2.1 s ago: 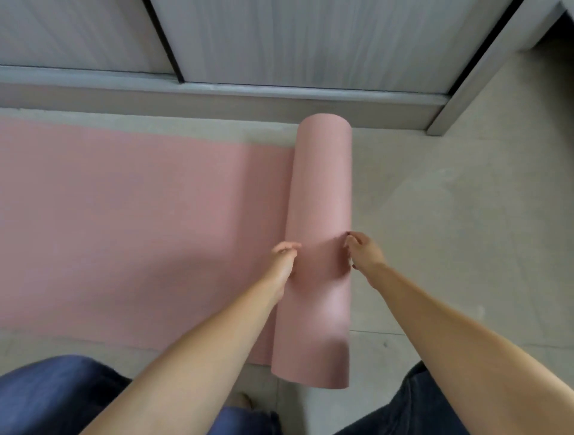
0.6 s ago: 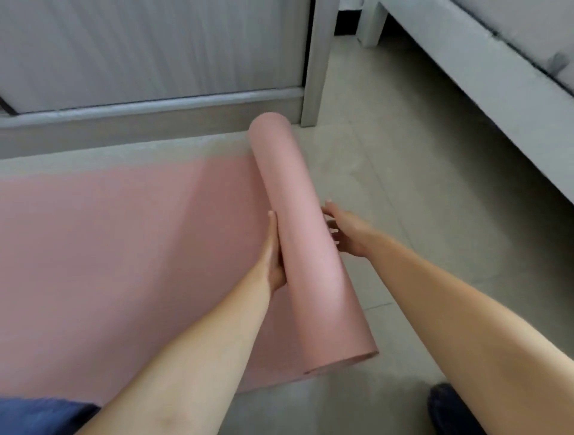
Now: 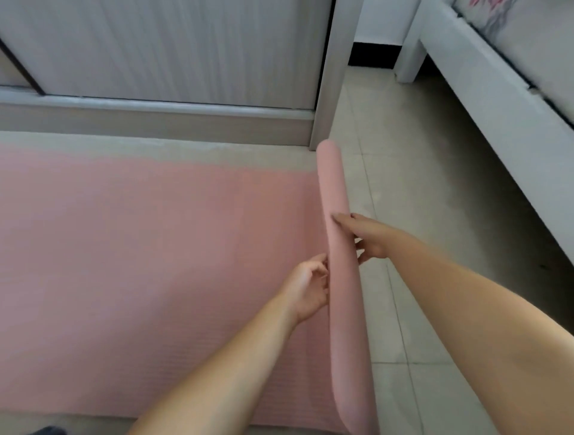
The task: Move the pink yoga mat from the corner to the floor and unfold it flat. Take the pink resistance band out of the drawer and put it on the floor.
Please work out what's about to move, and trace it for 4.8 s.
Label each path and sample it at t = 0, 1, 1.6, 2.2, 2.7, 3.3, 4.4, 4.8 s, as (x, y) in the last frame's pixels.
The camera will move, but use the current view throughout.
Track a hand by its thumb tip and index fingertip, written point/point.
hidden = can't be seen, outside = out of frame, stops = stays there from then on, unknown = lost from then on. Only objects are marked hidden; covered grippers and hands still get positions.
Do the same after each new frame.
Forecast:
pink yoga mat: (166, 287) (203, 282) (149, 277) stops
left hand: (327, 279)/(347, 256) (313, 309)/(322, 301) (279, 287)/(289, 281) (225, 228)/(239, 233) outside unknown
right hand: (330, 216)/(338, 226) (396, 267)/(405, 252) (400, 257)/(397, 254) (337, 206)/(335, 207) outside unknown

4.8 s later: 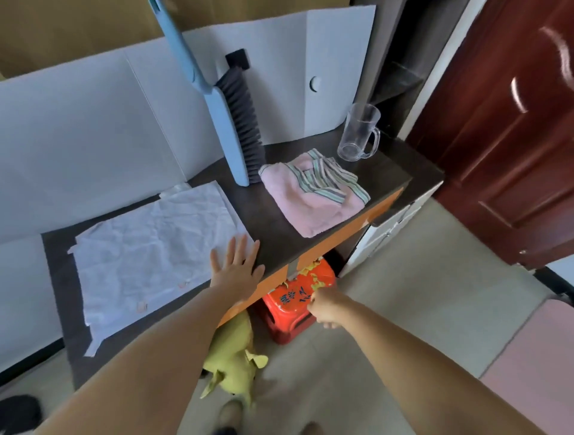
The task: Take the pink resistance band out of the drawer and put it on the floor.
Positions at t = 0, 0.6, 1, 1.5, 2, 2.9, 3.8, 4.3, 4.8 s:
orange-fronted desk drawer: (294, 267) (292, 262) (313, 283) (332, 340) (325, 339) (325, 339) (314, 300) (298, 263) (338, 225)
pink resistance band: hidden hidden (301, 266) (301, 266) (328, 310) (354, 324) (420, 334) (364, 299) (461, 288)
left hand: (262, 262)/(257, 237) (262, 263)/(256, 238) (261, 263)/(256, 238) (261, 262)/(256, 238) (264, 350)/(252, 312) (289, 408)/(274, 378) (341, 361)/(346, 332) (285, 294)/(294, 279) (382, 270)/(389, 244)
right hand: (310, 302)/(315, 307) (291, 275)/(286, 280) (313, 309)/(309, 309) (361, 369)/(358, 373) (394, 263)/(391, 252) (402, 281)/(417, 272) (445, 337)/(460, 348) (393, 318)/(410, 329) (498, 326)/(526, 335)

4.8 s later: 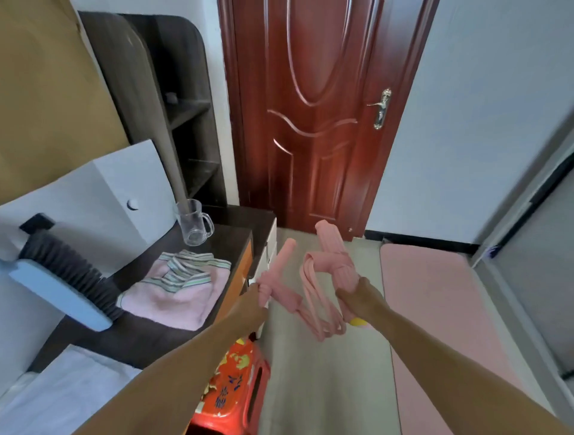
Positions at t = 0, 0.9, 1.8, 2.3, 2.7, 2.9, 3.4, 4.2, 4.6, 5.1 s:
pink resistance band: (314, 283) (416, 219) (382, 182) (378, 213) (368, 251) (368, 256) (364, 257) (368, 247) stops
left hand: (265, 309)/(260, 287) (390, 231)/(382, 216) (364, 185)/(362, 178) (363, 212)/(359, 212) (358, 248)/(356, 248) (358, 255)/(356, 255) (353, 260)/(349, 257) (379, 207)/(377, 206) (386, 169)/(383, 172) (379, 159)/(377, 162)
right hand: (338, 291)/(354, 284) (444, 221)/(444, 219) (398, 180)/(398, 181) (390, 211)/(393, 212) (377, 253)/(381, 254) (375, 256)/(380, 258) (369, 262)/(372, 262) (389, 205)/(388, 209) (402, 174)/(400, 178) (407, 160)/(405, 165)

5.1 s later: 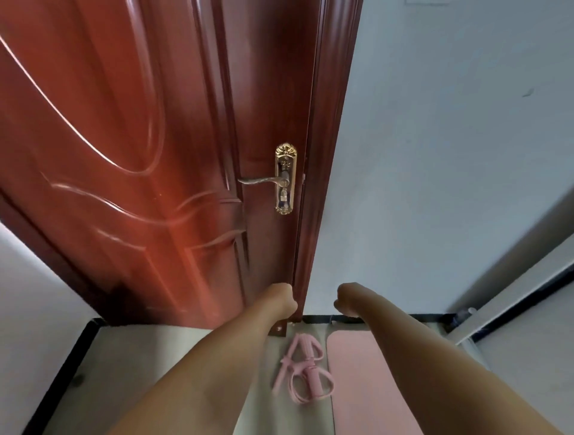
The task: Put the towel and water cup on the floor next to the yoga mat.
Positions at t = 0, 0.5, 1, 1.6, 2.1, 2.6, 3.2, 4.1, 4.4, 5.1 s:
left hand: (289, 302)/(287, 297) (197, 419)/(193, 402) outside unknown
right hand: (345, 301)/(344, 303) (237, 371)/(242, 360) outside unknown

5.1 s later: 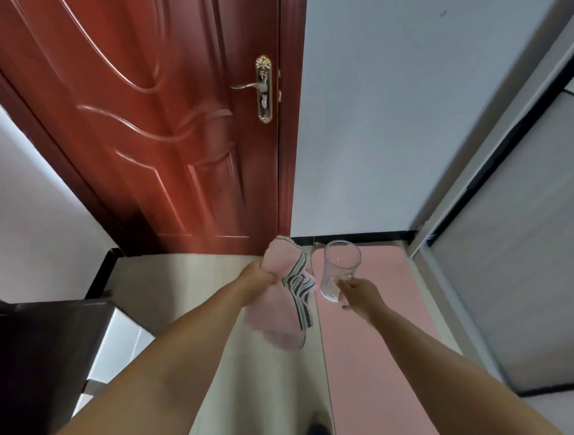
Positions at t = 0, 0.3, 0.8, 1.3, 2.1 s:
pink towel with striped trim: (283, 292) (291, 301) (302, 324) (283, 330) (283, 331)
clear glass mug: (340, 270) (341, 270) (322, 304) (312, 301) (311, 303)
left hand: (274, 281)/(278, 269) (289, 291)/(285, 285) (299, 320)/(299, 315) (276, 325)/(269, 324) (273, 325)/(260, 316)
right hand: (335, 279)/(336, 298) (336, 278)/(336, 292) (319, 310)/(318, 321) (309, 307)/(310, 310) (304, 315)/(313, 316)

